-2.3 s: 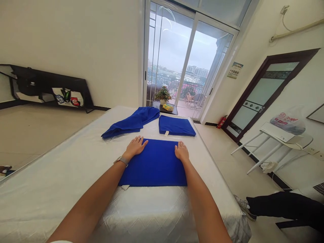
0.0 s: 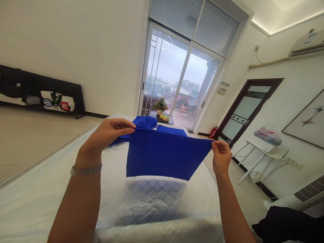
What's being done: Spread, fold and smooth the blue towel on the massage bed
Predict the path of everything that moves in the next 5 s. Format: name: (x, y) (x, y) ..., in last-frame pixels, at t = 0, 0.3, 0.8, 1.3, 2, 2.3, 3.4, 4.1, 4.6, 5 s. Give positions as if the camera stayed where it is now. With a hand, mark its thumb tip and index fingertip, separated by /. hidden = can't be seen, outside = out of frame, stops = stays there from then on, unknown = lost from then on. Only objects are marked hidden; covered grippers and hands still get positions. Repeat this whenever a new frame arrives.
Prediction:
blue towel: (163, 155) (167, 162) (171, 168) (173, 187) (170, 168) (164, 184) (158, 175) stops
left hand: (135, 130)/(134, 126) (135, 129)/(132, 124) (133, 129)/(128, 122) (134, 134)/(132, 127) (129, 132)/(127, 129) (141, 143)/(143, 140) (138, 150)/(141, 151) (138, 150)/(141, 151) (175, 159)/(175, 156) (161, 156)/(157, 150)
right hand: (213, 143)/(216, 143) (220, 146)/(223, 146) (234, 152)/(238, 156) (235, 154)/(234, 157) (233, 152)/(233, 153) (196, 148)/(194, 149) (182, 155)/(179, 152) (176, 157)/(178, 153) stops

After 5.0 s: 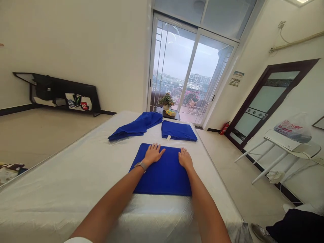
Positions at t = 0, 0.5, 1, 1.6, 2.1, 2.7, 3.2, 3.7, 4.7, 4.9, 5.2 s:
left hand: (164, 151)/(161, 145) (153, 150)/(146, 145) (151, 150)/(144, 145) (181, 159)/(177, 153) (149, 160)/(143, 151) (178, 163)/(174, 154) (151, 171)/(148, 160) (163, 181)/(161, 166) (137, 192)/(139, 178) (134, 193)/(134, 192) (134, 193)/(134, 194)
right hand: (180, 153)/(182, 148) (179, 155)/(181, 149) (178, 156)/(182, 151) (180, 156)/(182, 151) (181, 158)/(182, 151) (180, 168)/(183, 161) (180, 167)/(183, 161) (181, 182)/(185, 172) (181, 181)/(185, 172) (184, 187)/(181, 180) (193, 197)/(189, 195)

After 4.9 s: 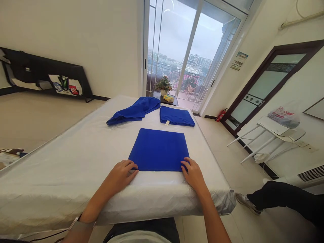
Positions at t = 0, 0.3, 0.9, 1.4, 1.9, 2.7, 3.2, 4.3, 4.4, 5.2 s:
blue towel: (160, 148) (160, 148) (160, 149) (161, 149) (163, 148) (165, 161) (161, 122) (158, 144) stops
left hand: (137, 169)/(137, 168) (137, 169)/(137, 170) (139, 170)/(137, 169) (142, 172)/(137, 168) (135, 169)/(136, 167) (124, 134)/(128, 131) (122, 116)/(123, 112) (129, 162)/(129, 161) (128, 162)/(129, 161) (177, 156)/(178, 150)
right hand: (182, 164)/(179, 159) (189, 172)/(186, 171) (189, 170)/(187, 170) (191, 167)/(188, 165) (196, 162)/(190, 158) (214, 143)/(209, 139) (199, 130)/(196, 128) (182, 158)/(182, 162) (180, 154)/(180, 158) (176, 155)/(179, 147)

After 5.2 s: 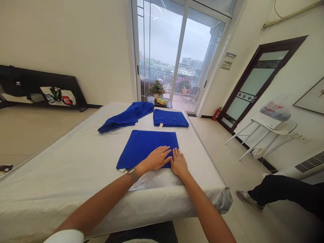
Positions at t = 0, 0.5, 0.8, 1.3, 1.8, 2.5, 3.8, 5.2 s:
left hand: (171, 158)/(172, 152) (144, 160)/(142, 149) (135, 164)/(132, 152) (136, 166)/(132, 153) (174, 151)/(173, 144) (133, 154)/(129, 146) (115, 123)/(123, 130) (138, 145)/(135, 138)

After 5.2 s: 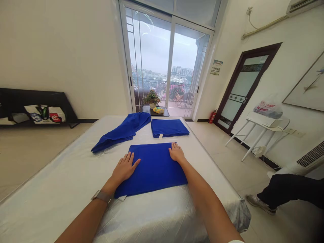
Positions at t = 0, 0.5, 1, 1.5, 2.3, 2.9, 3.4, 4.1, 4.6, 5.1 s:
left hand: (138, 162)/(134, 154) (138, 162)/(131, 153) (174, 149)/(173, 146) (145, 149)/(139, 144) (145, 149)/(137, 144) (174, 149)/(173, 144) (143, 149)/(137, 145) (139, 146)/(133, 144) (173, 157)/(169, 150) (141, 161)/(133, 153)
right hand: (169, 147)/(172, 143) (170, 148)/(173, 143) (171, 149)/(172, 143) (170, 148)/(173, 143) (170, 147)/(172, 142) (171, 149)/(171, 143) (171, 147)/(172, 142) (171, 153)/(174, 148) stops

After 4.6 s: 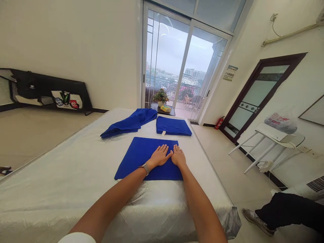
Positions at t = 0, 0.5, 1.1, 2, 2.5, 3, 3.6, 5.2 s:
left hand: (172, 154)/(169, 147) (142, 152)/(136, 144) (169, 158)/(165, 150) (133, 166)/(133, 156) (175, 172)/(175, 161) (145, 177)/(147, 163) (136, 181)/(141, 169) unknown
right hand: (172, 151)/(174, 146) (172, 151)/(175, 145) (172, 158)/(175, 152) (172, 166)/(174, 158) (173, 172)/(176, 163) (173, 172)/(176, 163) (171, 160)/(174, 153) (170, 152)/(174, 147)

